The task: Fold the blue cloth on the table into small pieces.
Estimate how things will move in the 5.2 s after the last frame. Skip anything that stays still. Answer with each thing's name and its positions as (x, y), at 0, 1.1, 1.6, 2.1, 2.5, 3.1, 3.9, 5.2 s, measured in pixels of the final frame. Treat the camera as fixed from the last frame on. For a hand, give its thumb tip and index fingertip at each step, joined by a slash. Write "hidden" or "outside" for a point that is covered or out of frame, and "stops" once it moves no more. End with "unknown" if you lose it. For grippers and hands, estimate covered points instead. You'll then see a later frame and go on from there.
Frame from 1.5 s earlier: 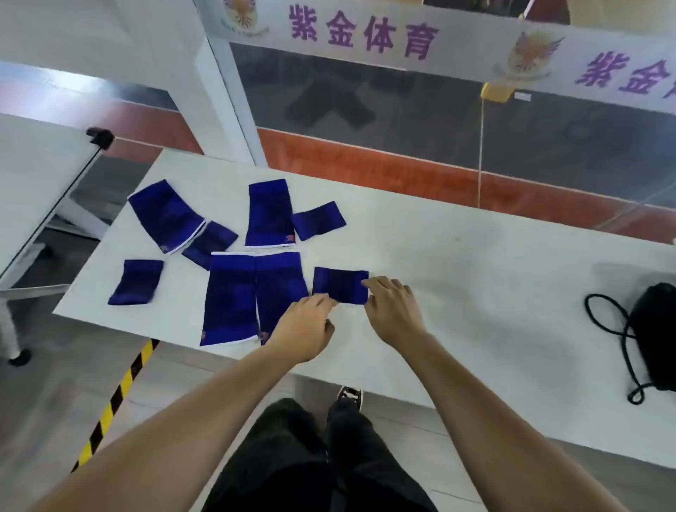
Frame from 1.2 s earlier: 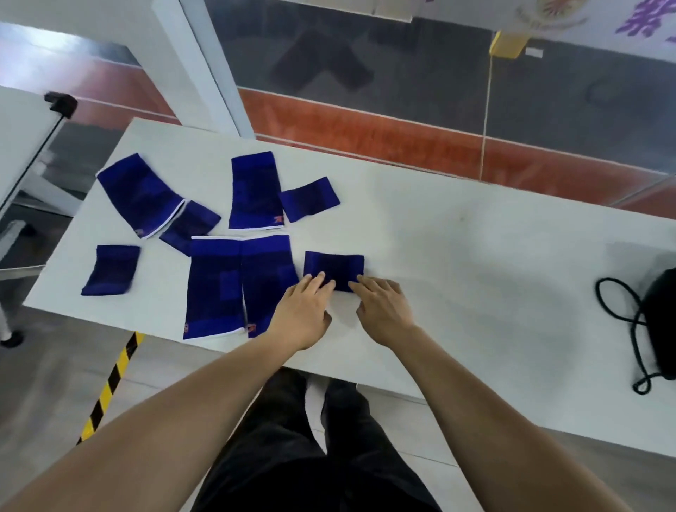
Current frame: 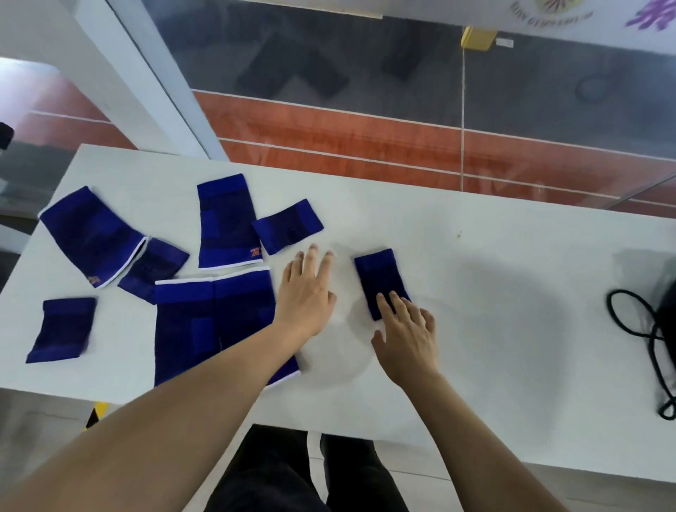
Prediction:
small blue wristband: (381, 282) (396, 280) (396, 280) hidden hidden hidden (395, 293) (389, 297)
small blue wristband: (288, 226) (344, 300) (350, 292) (396, 279) (399, 279) (404, 277) (394, 291) (391, 291)
left hand: (323, 286)/(322, 248) (328, 331)/(328, 303) (336, 284)/(322, 269) (376, 261)/(375, 247) (376, 262)/(370, 253) (393, 304)/(390, 276) (372, 318)/(375, 305) (357, 328)/(371, 301)
right hand: (379, 328)/(385, 291) (361, 326)/(372, 326) (371, 315)/(368, 306) (417, 294)/(419, 285) (421, 296)/(425, 287) (414, 314)/(419, 291) (403, 337)/(404, 310) (398, 335)/(394, 314)

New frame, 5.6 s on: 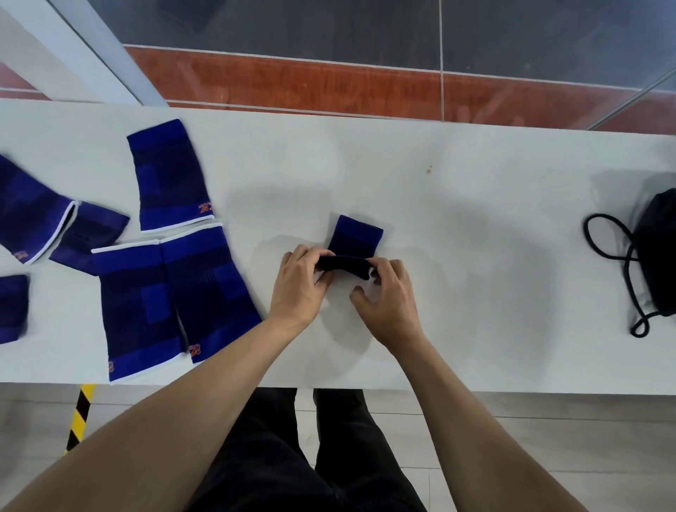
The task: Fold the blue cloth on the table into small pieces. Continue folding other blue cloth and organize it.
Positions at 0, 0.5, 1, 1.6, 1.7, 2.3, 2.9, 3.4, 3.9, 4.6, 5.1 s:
small blue wristband: (351, 255) (351, 255) (349, 250) (349, 247) (351, 246) (377, 208) stops
small blue wristband: (355, 241) (354, 242) (349, 248) (349, 246) (351, 244) (377, 206) stops
small blue wristband: (13, 307) (13, 307) (13, 307) (13, 307) (13, 307) (13, 307) (13, 307) (13, 307) (13, 307) (20, 306) (25, 244)
small blue wristband: (89, 238) (89, 238) (89, 238) (89, 238) (89, 238) (89, 238) (89, 238) (89, 238) (89, 238) (57, 248) (35, 208)
left hand: (330, 271)/(331, 253) (335, 258)/(327, 236) (335, 236)/(326, 228) (327, 258)/(339, 237) (330, 257)/(340, 236) (356, 215)/(363, 194) (329, 230)/(340, 202) (206, 273)/(209, 254) (34, 321)/(32, 303) outside outside
right hand: (360, 289)/(363, 267) (370, 271)/(372, 278) (370, 248)/(372, 266) (371, 266)/(364, 240) (370, 280)/(360, 247) (396, 237)/(386, 205) (381, 224)/(376, 196) (266, 243)/(253, 227) (104, 243)/(107, 234) (86, 225)/(79, 214) (75, 197)/(71, 183)

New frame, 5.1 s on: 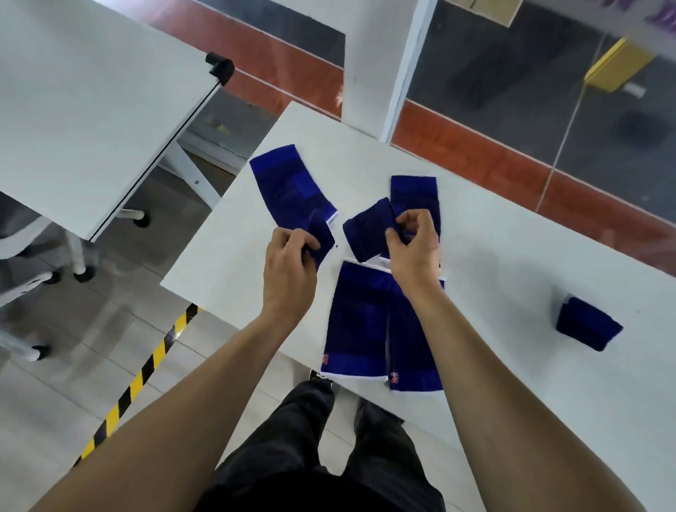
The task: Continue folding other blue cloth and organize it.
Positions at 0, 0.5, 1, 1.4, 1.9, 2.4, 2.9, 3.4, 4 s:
small blue wristband: (317, 238) (423, 284) (483, 355) (497, 374) (484, 360) (482, 358) (481, 358) (521, 355) (550, 371)
small blue wristband: (371, 229) (485, 320) (552, 397) (576, 392) (576, 388) (583, 388) (583, 388) (583, 388) hidden
left hand: (300, 252)/(315, 247) (414, 318)/(432, 313) (474, 394)/(491, 388) (522, 434)/(535, 403) (493, 424)/(497, 387) (484, 396)/(487, 378) (486, 395)/(471, 384) (505, 372)/(507, 364) (553, 357)/(552, 347)
right hand: (394, 229)/(400, 220) (511, 325)/(522, 321) (536, 408)/(535, 390) (545, 415)/(556, 383) (541, 419)/(545, 389) (521, 417)/(521, 399) (519, 394)/(526, 397) (555, 393)/(558, 381) (593, 406)/(597, 403)

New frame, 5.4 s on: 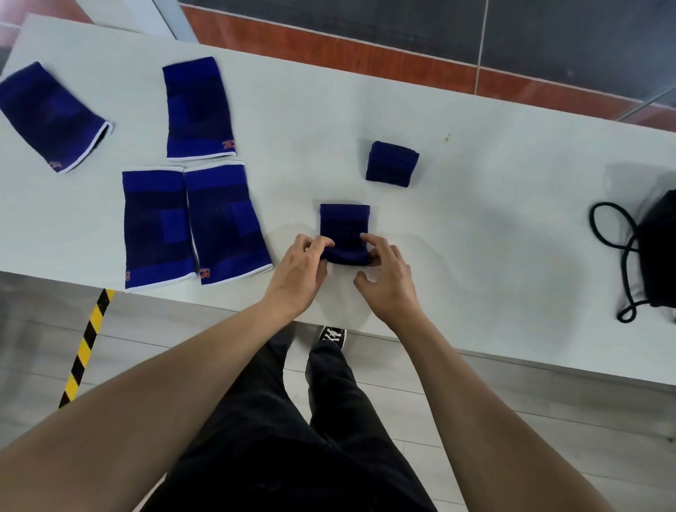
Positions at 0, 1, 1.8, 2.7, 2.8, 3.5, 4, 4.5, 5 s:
small blue wristband: (344, 232) (346, 242) (341, 241) (322, 181) (322, 170) (326, 155) (331, 155) stops
small blue wristband: (344, 245) (346, 243) (340, 241) (322, 180) (322, 169) (326, 154) (331, 155) stops
blue sleeve with white trim: (226, 223) (226, 223) (226, 223) (226, 223) (226, 223) (226, 223) (253, 229) (267, 227) (265, 222)
left hand: (321, 262)/(329, 243) (329, 234)/(319, 248) (326, 246)/(338, 220) (287, 185)/(316, 148) (291, 174)/(317, 138) (286, 164)/(287, 133) (255, 247)/(248, 215) (268, 293)/(260, 260) (275, 278)/(272, 261)
right hand: (360, 276)/(360, 239) (368, 242)/(369, 255) (364, 246)/(358, 233) (351, 189)/(342, 170) (353, 179)/(344, 160) (350, 165)/(344, 145) (312, 208)/(299, 188) (299, 248)/(289, 215) (305, 263)/(304, 236)

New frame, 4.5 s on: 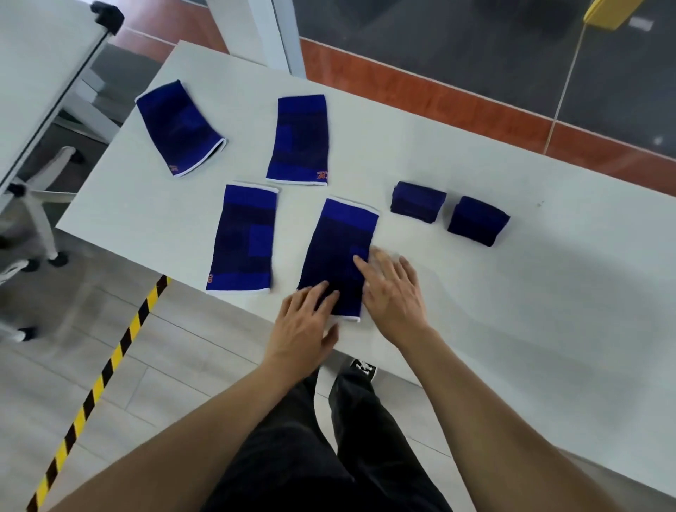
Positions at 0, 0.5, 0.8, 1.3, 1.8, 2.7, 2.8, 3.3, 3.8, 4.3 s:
blue sleeve with white trim: (338, 257) (339, 251) (348, 245) (309, 245) (334, 240) (326, 239) stops
blue sleeve with white trim: (244, 238) (244, 238) (244, 238) (244, 238) (244, 238) (244, 238) (244, 238) (244, 237) (209, 219) (252, 240)
left hand: (332, 324)/(331, 290) (342, 310)/(341, 293) (310, 272)/(318, 269) (285, 285)/(277, 277) (308, 305)/(312, 274) (199, 284)/(205, 257) (198, 286)/(208, 263) (185, 287)/(202, 262) (211, 217)/(216, 217) (230, 238)/(236, 202)
right hand: (369, 285)/(367, 252) (373, 302)/(377, 275) (387, 289)/(393, 258) (331, 282)/(326, 253) (344, 289)/(348, 259) (285, 289)/(290, 264) (267, 289)/(274, 267) (254, 270)/(273, 263) (194, 269)/(194, 261) (276, 271)/(273, 274)

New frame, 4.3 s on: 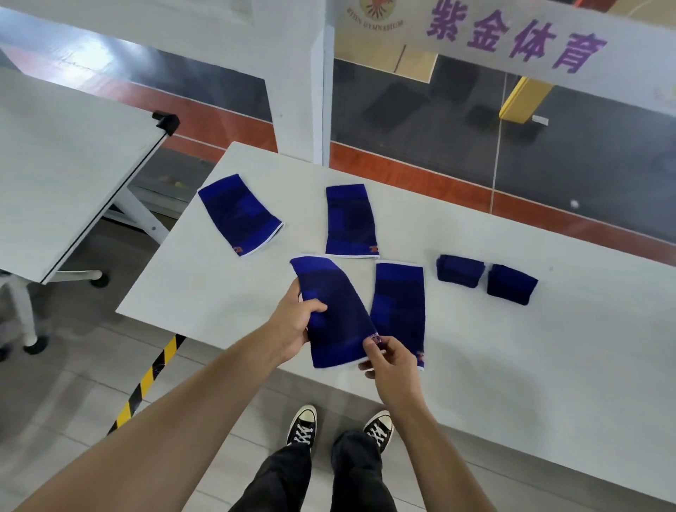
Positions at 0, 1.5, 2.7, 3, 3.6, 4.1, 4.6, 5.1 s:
blue sleeve with white trim: (400, 308) hidden hidden hidden (391, 332) (388, 342) (399, 323) (405, 326)
blue sleeve with white trim: (335, 312) (397, 314) (397, 320) (397, 320) (391, 327) (392, 323) (398, 323) (404, 326)
left hand: (323, 312)/(324, 279) (383, 265)/(381, 263) (357, 337)/(364, 334) (339, 338)/(349, 344) (364, 352)/(357, 351) (343, 353)/(364, 336) (376, 316)/(366, 327) (388, 338)/(393, 307)
right hand: (368, 340)/(364, 343) (415, 360)/(423, 359) (423, 357)/(421, 362) (429, 363)/(430, 364) (418, 391)/(423, 351) (406, 359)/(403, 351) (421, 323)/(418, 337) (420, 326)/(434, 319)

